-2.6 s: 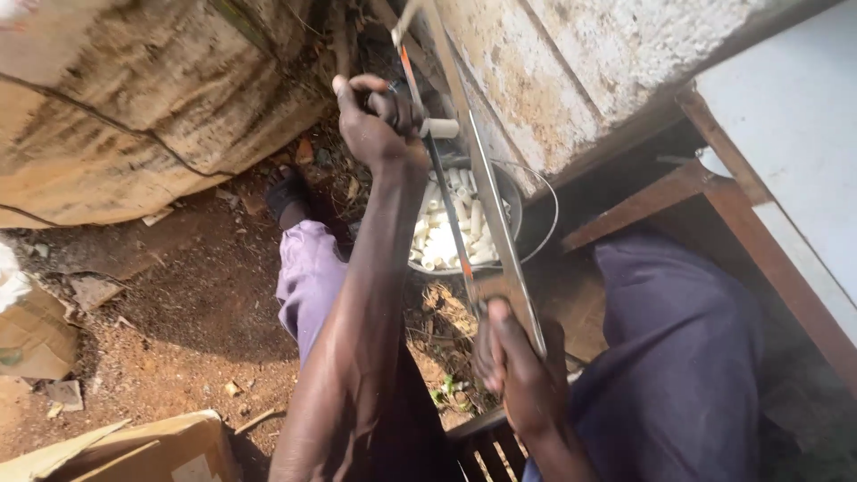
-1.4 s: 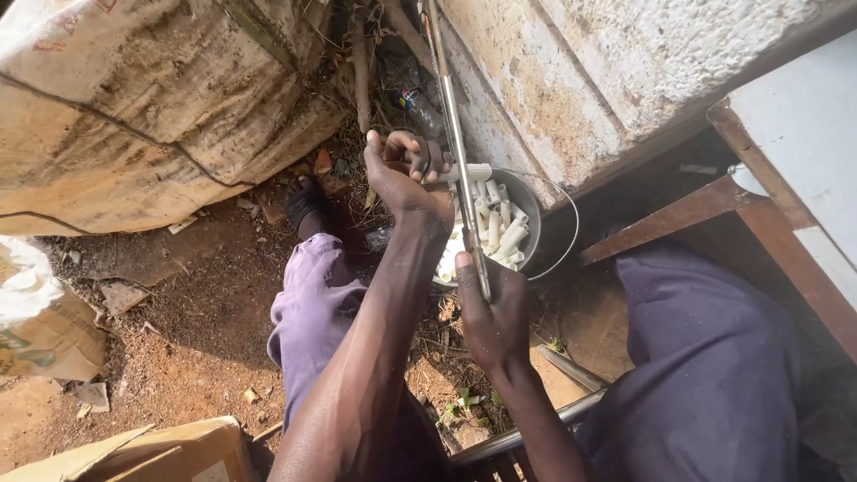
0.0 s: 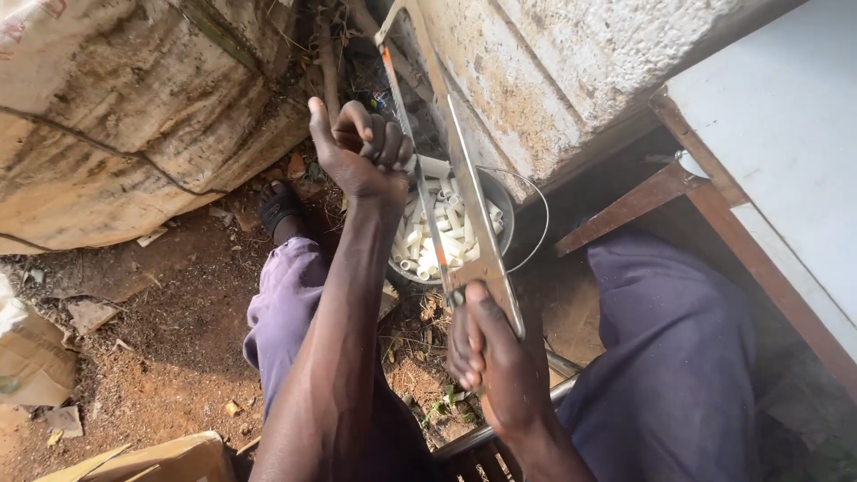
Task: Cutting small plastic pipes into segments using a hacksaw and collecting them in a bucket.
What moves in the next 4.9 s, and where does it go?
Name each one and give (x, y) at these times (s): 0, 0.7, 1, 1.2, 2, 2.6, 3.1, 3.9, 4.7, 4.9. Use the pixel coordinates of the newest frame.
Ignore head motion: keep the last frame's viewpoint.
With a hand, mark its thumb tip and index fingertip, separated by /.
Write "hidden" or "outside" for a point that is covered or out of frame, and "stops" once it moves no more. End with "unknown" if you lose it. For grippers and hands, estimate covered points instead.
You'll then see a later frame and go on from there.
metal hacksaw with orange blade: (459, 167) (469, 149) (471, 170) (466, 151) (447, 169) (452, 178) (440, 201) (427, 214) stops
short white plastic pipe piece: (426, 166) (441, 171) (439, 167) (439, 169) (422, 156) (413, 156) (369, 157) (384, 158) (475, 162) (476, 166)
short white plastic pipe segment: hidden hidden hidden hidden hidden hidden (383, 170) (400, 175) (506, 172) (506, 171)
left hand: (314, 105)/(367, 145) (324, 115)/(381, 145) (323, 123)/(373, 154) (326, 121)/(375, 150) (324, 129)/(374, 145) (316, 129)/(362, 146) (286, 111)/(327, 129) (307, 117)/(346, 130) (493, 175)/(486, 149) (495, 179)/(487, 146)
right hand: (470, 294)/(473, 353) (476, 251)/(471, 317) (472, 287)/(469, 345) (471, 261)/(477, 322) (449, 288)/(453, 340) (458, 307)/(459, 359) (474, 262)/(478, 279) (445, 279)/(449, 281) (497, 185)/(511, 158) (491, 184)/(504, 163)

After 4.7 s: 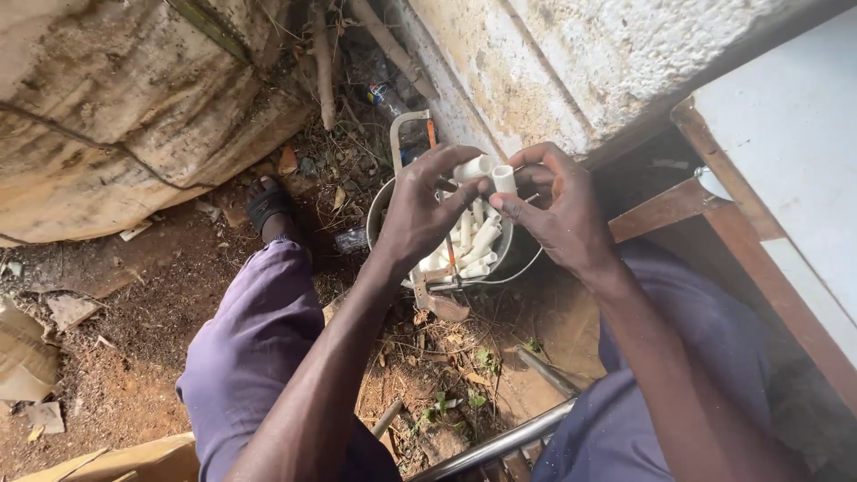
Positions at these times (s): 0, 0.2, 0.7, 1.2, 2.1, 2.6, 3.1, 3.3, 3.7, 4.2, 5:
short white plastic pipe piece: (471, 169) (471, 174) (474, 176) (470, 178) (422, 164) (475, 181) (480, 185) (479, 186) (489, 187) (497, 192) (470, 180)
short white plastic pipe segment: (505, 181) (505, 181) (516, 173) (515, 174) (525, 176) (500, 201) (501, 205) (509, 199) (518, 191) (529, 190) (512, 187)
left hand: (490, 184)/(483, 155) (492, 189)/(484, 152) (483, 181)/(491, 163) (488, 186)/(500, 167) (438, 170)/(433, 150) (463, 167)/(480, 173) (473, 202)/(471, 177) (480, 194)/(477, 171) (481, 180)/(480, 188) (508, 219)/(502, 180) (487, 200)/(467, 174)
right hand: (494, 195)/(511, 165) (488, 194)/(503, 171) (506, 180)/(500, 167) (518, 174)/(501, 172) (508, 176)/(511, 159) (492, 186)/(489, 184) (492, 184)/(491, 166) (496, 182)/(496, 166) (500, 183)/(502, 161) (506, 178)/(514, 168) (496, 181)/(498, 169)

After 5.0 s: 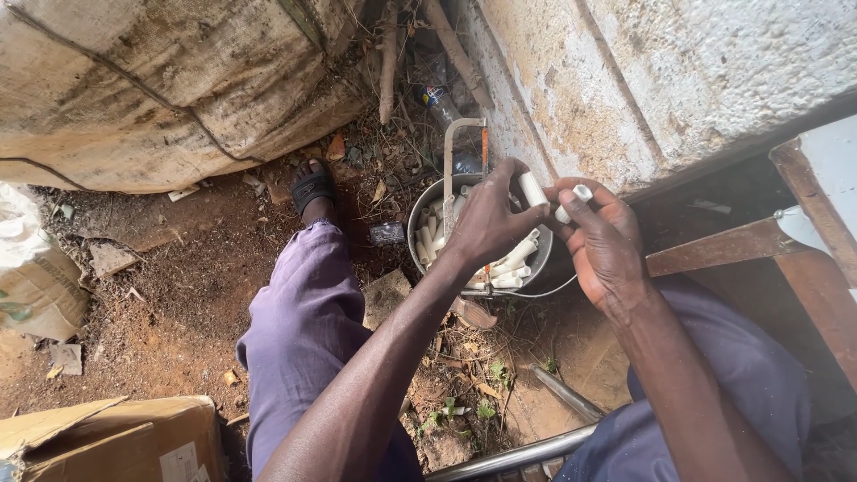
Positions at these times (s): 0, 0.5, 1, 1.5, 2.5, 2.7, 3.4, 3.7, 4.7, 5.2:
metal hacksaw with orange blade: (454, 214) (454, 214) (454, 214) (458, 230) (460, 223) (459, 225) (537, 177) (565, 173) (563, 168) (571, 164)
short white plastic pipe piece: (533, 190) (548, 178) (549, 185) (515, 216) hidden hidden hidden hidden hidden hidden
short white plastic pipe segment: (573, 204) (571, 192) (572, 198) (531, 223) hidden hidden hidden hidden hidden hidden
left hand: (548, 212)/(529, 184) (542, 158)/(546, 182) (541, 172)/(535, 178) (474, 134)/(480, 140) (457, 116)/(457, 114) (458, 115)/(459, 114) (449, 172)/(448, 174) (440, 255)/(437, 255) (489, 243)/(478, 220) (428, 232)/(431, 239)
right hand: (559, 195)/(561, 184) (559, 193)/(558, 161) (549, 194)/(548, 172) (516, 209)/(522, 194) (448, 302)/(468, 286) (453, 301)/(468, 281) (576, 244)/(571, 234) (622, 256)/(617, 248) (623, 244)/(632, 245) (624, 242)/(631, 243)

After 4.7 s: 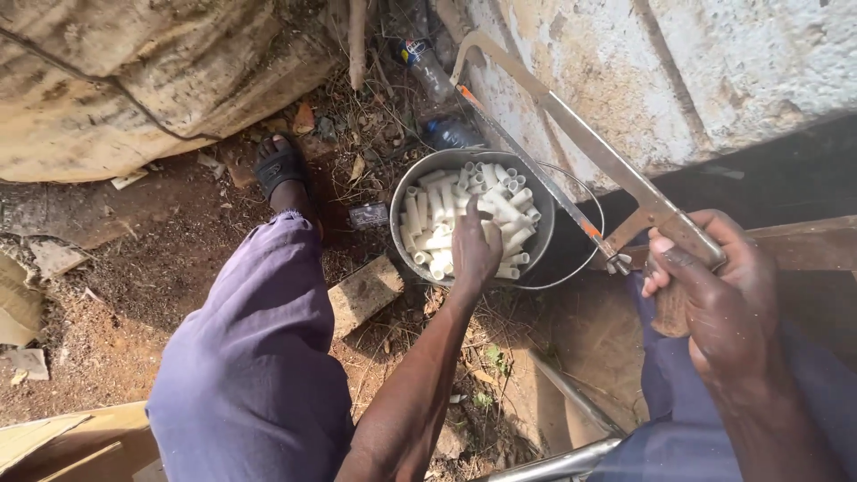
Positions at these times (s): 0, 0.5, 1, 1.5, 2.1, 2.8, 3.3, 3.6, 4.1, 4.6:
metal hacksaw with orange blade: (578, 145) (590, 140) (584, 134) (589, 135) (598, 133) (597, 133) (590, 132) (590, 126) (631, 129) (684, 152)
longer white plastic pipe: hidden hidden hidden hidden hidden hidden hidden (455, 189) (471, 126) (486, 127)
left hand: (485, 224)/(471, 197) (415, 207)/(418, 214) (430, 207)/(436, 219) (490, 200)/(467, 181) (472, 214)/(455, 187) (426, 202)/(434, 212) (451, 222)/(445, 192) (450, 202)/(444, 194) (465, 140)/(467, 127) (473, 130)/(474, 124)
right hand: (652, 239)/(662, 241) (654, 238)/(662, 239) (655, 236)/(663, 238) (656, 231)/(665, 235) (663, 231)/(669, 234) (663, 231)/(670, 234) (656, 230)/(662, 233) (655, 225)/(665, 229) (674, 250)/(662, 240) (689, 350)/(683, 428)

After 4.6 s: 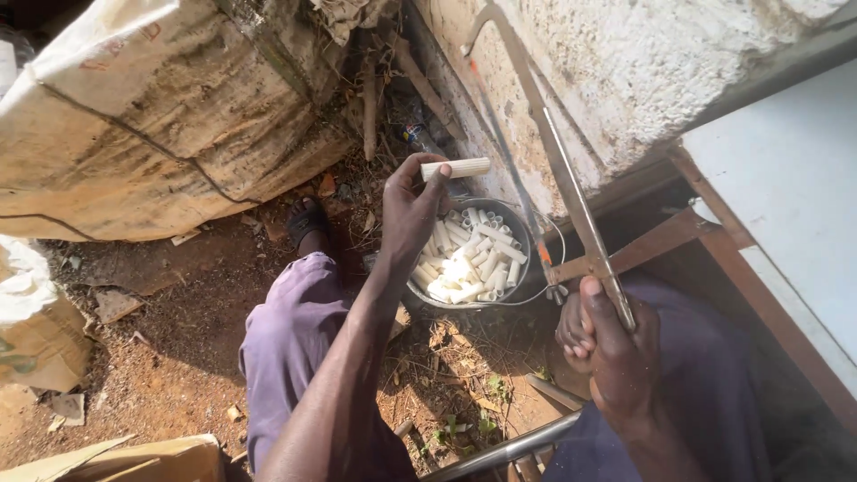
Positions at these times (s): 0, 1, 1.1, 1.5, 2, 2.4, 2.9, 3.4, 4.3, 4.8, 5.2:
metal hacksaw with orange blade: (552, 161) (503, 177) (503, 179) (505, 179) (503, 180) (498, 185) (487, 187) (482, 182) (484, 195) (493, 186) (494, 201)
longer white plastic pipe: (455, 169) (461, 170) (459, 171) (460, 170) (455, 169) (449, 163) (441, 162) (435, 157) (427, 148) (436, 155) (434, 157)
left hand: (446, 170)/(447, 168) (462, 167)/(457, 169) (462, 167)/(458, 170) (460, 166)/(456, 170) (451, 162)/(447, 169) (442, 157)/(439, 165) (436, 154)/(434, 161) (429, 150)/(428, 158) (423, 140)/(416, 151) (434, 148)/(427, 154) (437, 150)/(431, 157)
right hand: (581, 281)/(591, 340) (527, 305)/(535, 357) (525, 305)/(533, 358) (526, 305)/(531, 361) (512, 302)/(521, 365) (505, 310)/(516, 376) (498, 312)/(511, 381) (493, 304)/(506, 373) (500, 324)/(513, 393) (507, 316)/(519, 382) (509, 329)/(519, 395)

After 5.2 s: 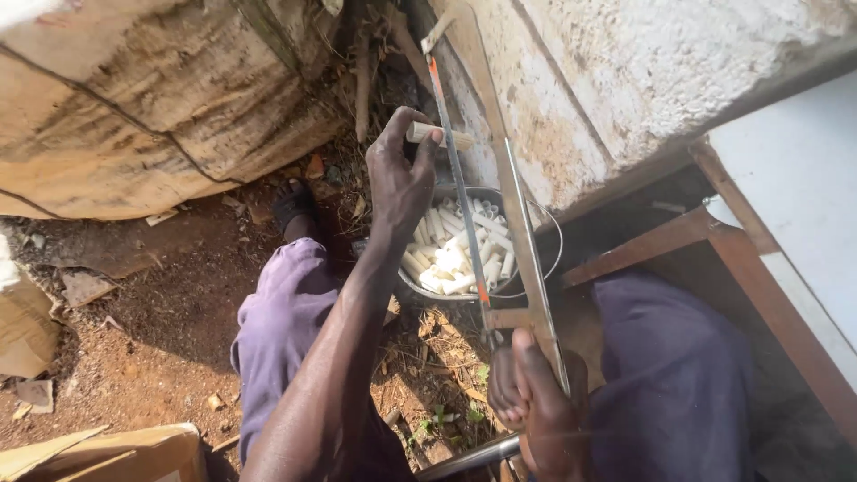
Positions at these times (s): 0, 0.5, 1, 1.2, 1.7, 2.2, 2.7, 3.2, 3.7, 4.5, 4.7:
metal hacksaw with orange blade: (506, 187) (504, 174) (513, 158) (507, 191) (517, 159) (508, 187) (529, 146) (505, 189) (522, 143) (480, 175) (475, 177)
longer white plastic pipe: (439, 137) (435, 120) (440, 132) (430, 121) (447, 135) (426, 116) (456, 145) (431, 128) (453, 148) (409, 133) (400, 137)
left hand: (444, 128)/(437, 136) (429, 109)/(427, 118) (440, 126)/(436, 132) (417, 113)/(406, 109) (449, 132)/(445, 135) (421, 109)/(414, 116) (457, 138)/(453, 131) (430, 115)/(427, 122) (454, 145)/(448, 155) (352, 114)/(406, 118) (356, 109)/(412, 129)
right hand: (517, 323)/(526, 392) (516, 324)/(525, 391) (514, 305)/(513, 370) (512, 345)/(511, 407) (523, 299)/(525, 362) (522, 338)/(524, 402) (519, 280)/(518, 340) (524, 327)/(527, 391) (514, 283)/(514, 345) (498, 328)/(506, 393) (493, 329)/(502, 397)

